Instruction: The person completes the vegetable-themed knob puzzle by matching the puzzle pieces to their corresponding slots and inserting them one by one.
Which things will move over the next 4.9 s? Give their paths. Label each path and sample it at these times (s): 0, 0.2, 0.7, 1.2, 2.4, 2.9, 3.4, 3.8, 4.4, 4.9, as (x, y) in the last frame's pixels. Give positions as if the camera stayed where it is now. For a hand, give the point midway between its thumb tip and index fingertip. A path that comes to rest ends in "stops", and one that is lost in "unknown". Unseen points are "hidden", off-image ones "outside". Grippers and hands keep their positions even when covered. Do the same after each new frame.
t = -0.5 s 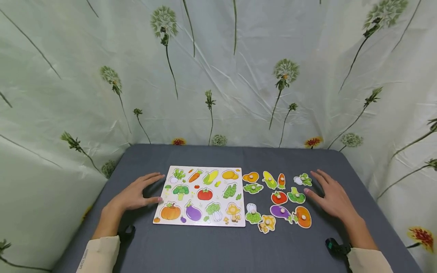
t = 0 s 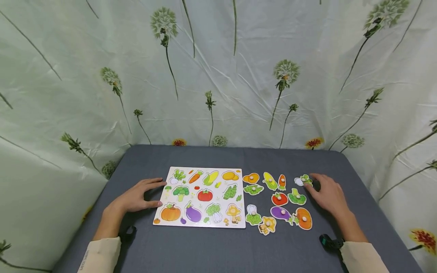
white radish puzzle piece: (303, 180) (303, 180) (303, 180) (302, 179) (239, 169) (214, 170) (192, 173) (182, 173) (176, 177) (175, 177)
right hand: (308, 180) (307, 180) (303, 182) (303, 180) (238, 171) (212, 173) (191, 175) (179, 175) (171, 178) (173, 177)

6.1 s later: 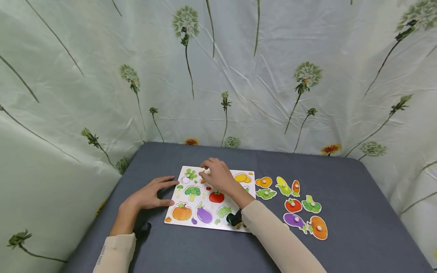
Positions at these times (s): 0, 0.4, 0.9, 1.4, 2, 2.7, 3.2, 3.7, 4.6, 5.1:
orange carrot puzzle piece: (296, 187) (296, 187) (296, 187) (296, 187) (296, 187) (297, 187) (297, 183) (295, 179) (273, 172) (258, 168)
right hand: (197, 173) (213, 173) (244, 173) (279, 174) (295, 184) (297, 188) (296, 185) (295, 180) (271, 173) (256, 169)

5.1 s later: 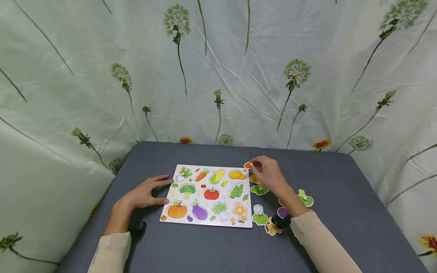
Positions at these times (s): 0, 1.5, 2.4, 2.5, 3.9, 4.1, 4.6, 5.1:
orange carrot puzzle piece: (251, 165) (208, 172) (200, 176) stops
right hand: (249, 165) (205, 172) (198, 176) (197, 176) (200, 174) (205, 172) (223, 169) (245, 170)

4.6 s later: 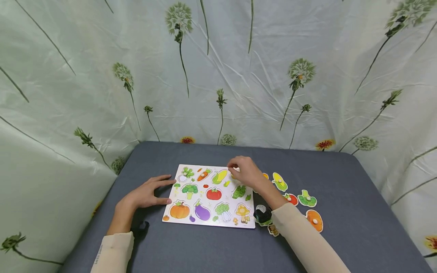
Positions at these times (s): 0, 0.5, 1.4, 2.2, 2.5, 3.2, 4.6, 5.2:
yellow corn puzzle piece: (279, 181) (279, 181) (279, 181) (280, 182) (280, 182) (280, 181) (260, 174) (241, 175)
right hand: (226, 169) (248, 170) (270, 178) (277, 183) (278, 184) (279, 184) (257, 175) (239, 175)

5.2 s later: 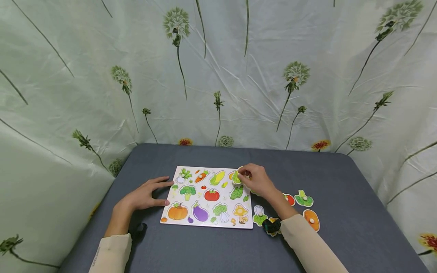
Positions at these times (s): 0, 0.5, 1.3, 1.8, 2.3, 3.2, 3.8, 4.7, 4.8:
yellow corn puzzle piece: (238, 176) (228, 177) (218, 178) stops
right hand: (236, 176) (225, 176) (215, 176) (214, 177) (213, 178) (214, 180) (228, 174) (251, 174) (253, 175)

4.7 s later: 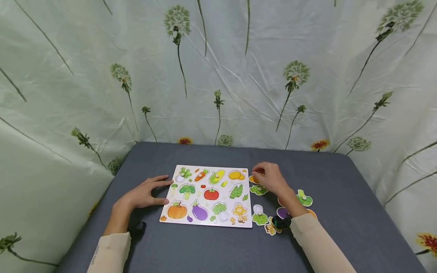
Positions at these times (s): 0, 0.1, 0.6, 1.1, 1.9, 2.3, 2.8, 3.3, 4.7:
golden potato puzzle piece: (256, 179) (256, 179) (256, 179) (257, 178) (259, 172) (255, 169) (248, 168) (241, 171) (235, 175)
right hand: (251, 174) (253, 174) (255, 178) (255, 180) (257, 174) (254, 170) (246, 170) (239, 173) (233, 176)

